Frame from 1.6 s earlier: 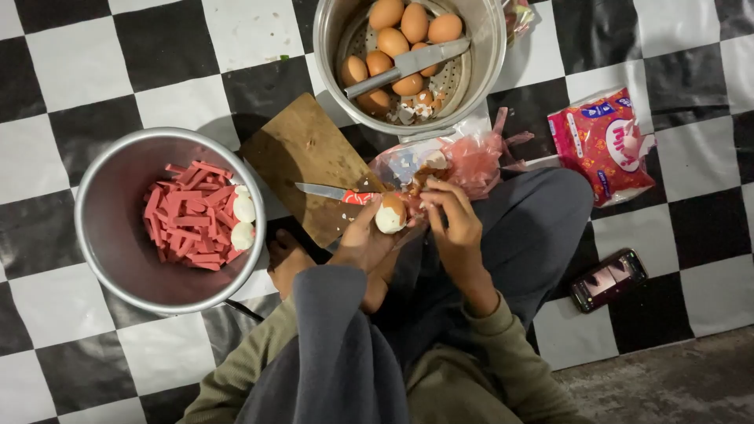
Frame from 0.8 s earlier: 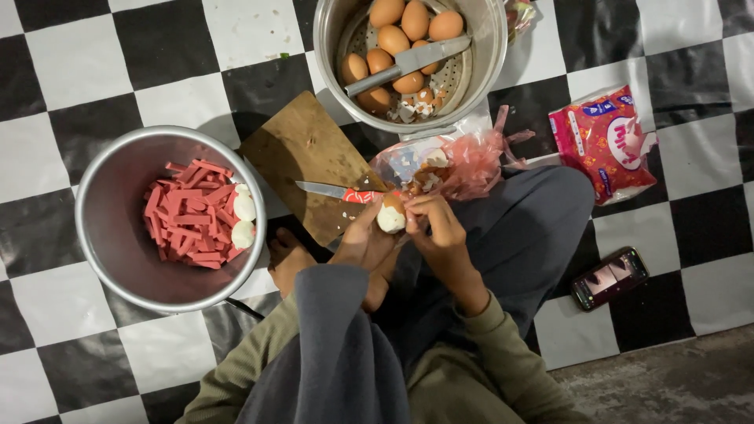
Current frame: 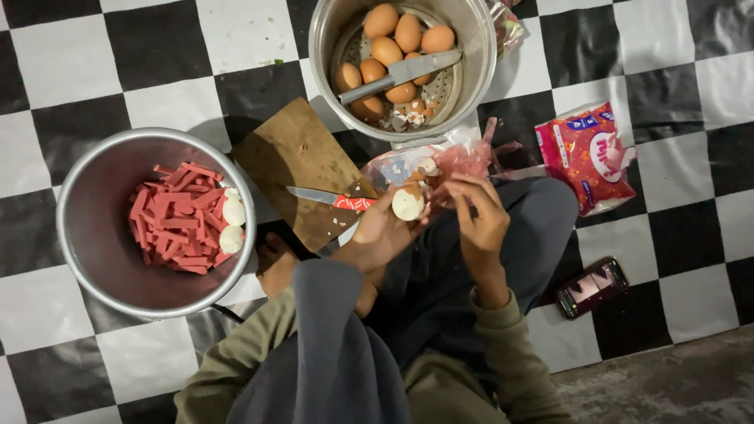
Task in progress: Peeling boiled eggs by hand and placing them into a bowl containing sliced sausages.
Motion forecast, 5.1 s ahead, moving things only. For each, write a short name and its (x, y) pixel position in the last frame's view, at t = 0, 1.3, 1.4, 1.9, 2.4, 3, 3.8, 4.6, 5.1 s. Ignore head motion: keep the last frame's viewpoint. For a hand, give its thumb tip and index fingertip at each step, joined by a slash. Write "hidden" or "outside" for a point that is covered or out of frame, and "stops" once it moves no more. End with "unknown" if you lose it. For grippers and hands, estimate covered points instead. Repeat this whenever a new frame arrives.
boiled egg: (409, 203) (407, 206) (408, 207) (411, 215) (410, 215) (405, 214) (414, 218) (409, 215) (408, 214)
left hand: (392, 181)/(415, 185) (393, 183)/(408, 195) (395, 186)/(408, 198) (398, 192)/(418, 199) (396, 191)/(418, 201) (393, 191)/(414, 200) (406, 191)/(412, 203) (395, 187)/(399, 194) (403, 184)/(407, 186)
right hand: (452, 187)/(444, 185) (404, 217)/(414, 205) (406, 219)/(417, 217) (412, 226)/(426, 221) (417, 225)/(424, 220) (409, 229)/(410, 215) (435, 198)/(433, 192) (422, 219)/(424, 217) (437, 204)/(437, 202)

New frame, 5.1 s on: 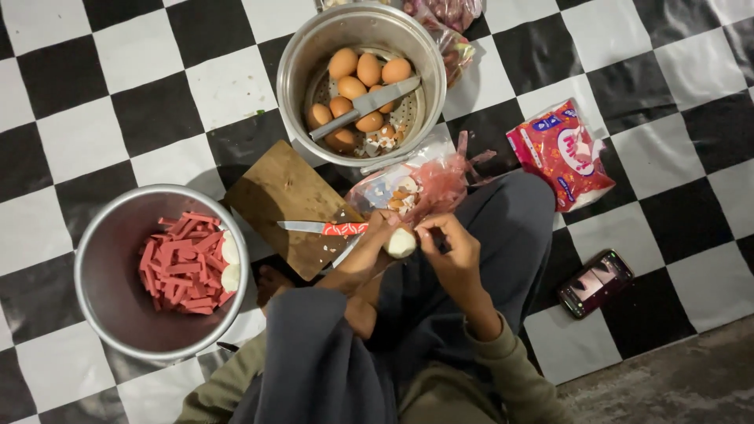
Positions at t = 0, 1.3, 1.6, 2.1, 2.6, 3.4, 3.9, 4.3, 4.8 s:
boiled egg: (401, 241) (391, 251) (384, 255) (389, 256) (384, 248) (396, 241) stops
left hand: (391, 215)/(397, 216) (378, 223)/(388, 223) (370, 216)/(398, 232) (409, 248)/(407, 237) (387, 236)/(377, 221) (414, 265)/(403, 216) (410, 263)/(401, 215) stops
right hand: (422, 229)/(421, 228) (427, 226)/(421, 220) (432, 212)/(427, 209) (411, 253)/(403, 236) (423, 227)/(427, 222) (402, 242)/(405, 223) (405, 234)/(404, 225) (399, 233)/(399, 224) (408, 227)/(404, 222)

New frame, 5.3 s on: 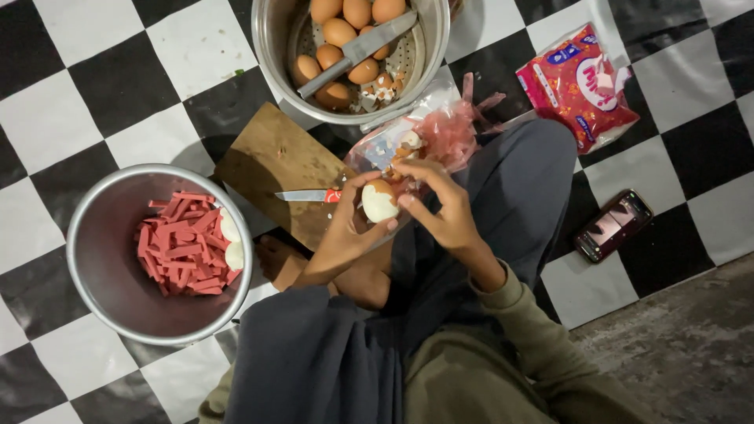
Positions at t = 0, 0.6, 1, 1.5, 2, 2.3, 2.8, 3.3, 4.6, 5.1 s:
boiled egg: (379, 200) (381, 206) (383, 208) (387, 214) (388, 216) (385, 214) (376, 206) (374, 209) (380, 219) (381, 218)
left hand: (396, 221)/(377, 172) (399, 230)/(391, 178) (401, 231)/(396, 183) (394, 227)/(394, 189) (395, 229)/(398, 192) (393, 229)/(398, 191) (384, 217)/(379, 181) (373, 218)/(379, 183) (377, 218)/(388, 200) (377, 220)/(390, 193)
right hand: (398, 194)/(394, 168) (394, 213)/(385, 192) (396, 207)/(389, 190) (404, 220)/(399, 208) (403, 223)/(406, 216) (401, 223)/(402, 216) (396, 206)/(396, 201) (414, 184)/(400, 177) (393, 206)/(387, 203) (404, 189)/(401, 183)

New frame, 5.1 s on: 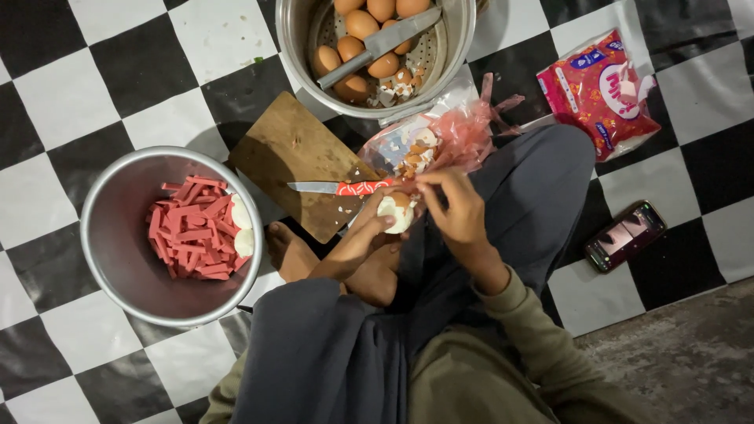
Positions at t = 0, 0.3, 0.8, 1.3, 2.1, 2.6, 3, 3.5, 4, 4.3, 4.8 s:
left hand: (392, 214)/(405, 187) (388, 214)/(401, 189) (390, 216)/(402, 195) (391, 218)/(404, 195) (394, 224)/(403, 187) stops
right hand: (421, 183)/(418, 178) (422, 187)/(420, 187) (407, 211)/(406, 210) (413, 206)/(412, 207) (428, 178)/(428, 175) (398, 209)/(400, 204) (401, 208)/(405, 204) (402, 205)/(398, 196) (399, 204)/(403, 201) (401, 201)/(401, 188) (396, 200)/(396, 189)

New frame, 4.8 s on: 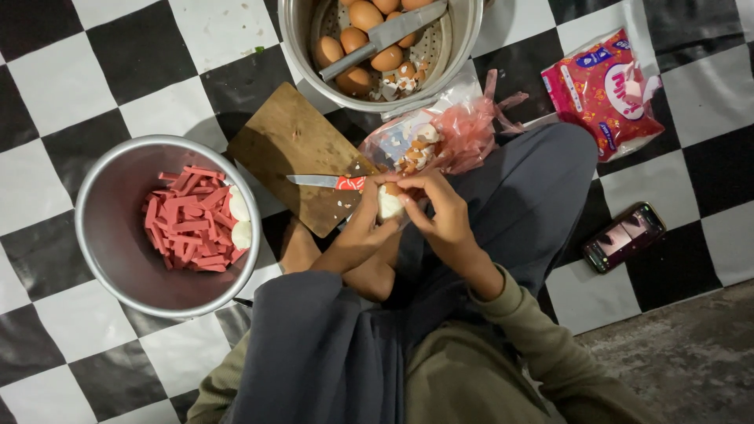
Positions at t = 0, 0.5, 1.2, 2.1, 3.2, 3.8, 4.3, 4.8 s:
boiled egg: (390, 200) (400, 190) (400, 184) (402, 187) (395, 192) (389, 185) (394, 191) (395, 187)
left hand: (399, 222)/(398, 183) (411, 205)/(407, 168) (423, 195)/(406, 161) (420, 202)/(401, 165) (389, 177)/(395, 165) (395, 184)/(384, 165) (393, 182)/(392, 167) (395, 182)/(399, 163)
right hand: (397, 195)/(398, 184) (410, 176)/(403, 171) (412, 175)/(408, 166) (420, 168)/(411, 164) (411, 182)/(413, 175) (402, 188)/(407, 186) (413, 174)/(416, 161) (405, 180)/(398, 162)

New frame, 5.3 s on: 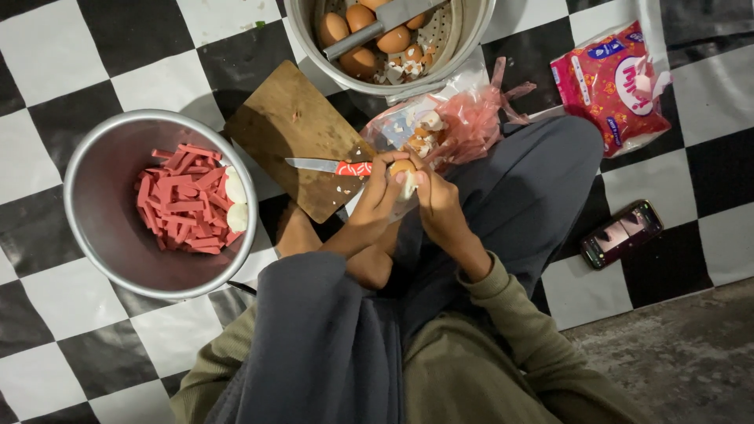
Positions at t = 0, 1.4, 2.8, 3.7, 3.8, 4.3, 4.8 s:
boiled egg: (403, 178) (393, 180) (387, 192) (383, 202) stops
left hand: (398, 175)/(405, 157) (396, 174)/(392, 157) (378, 162)/(389, 174) (373, 159)/(401, 190) stops
right hand: (420, 171)/(403, 148) (413, 167)/(408, 160) (416, 175)/(411, 164) (401, 183)/(390, 175) (395, 193)/(390, 177) (410, 184)/(394, 176) (414, 182)/(397, 175)

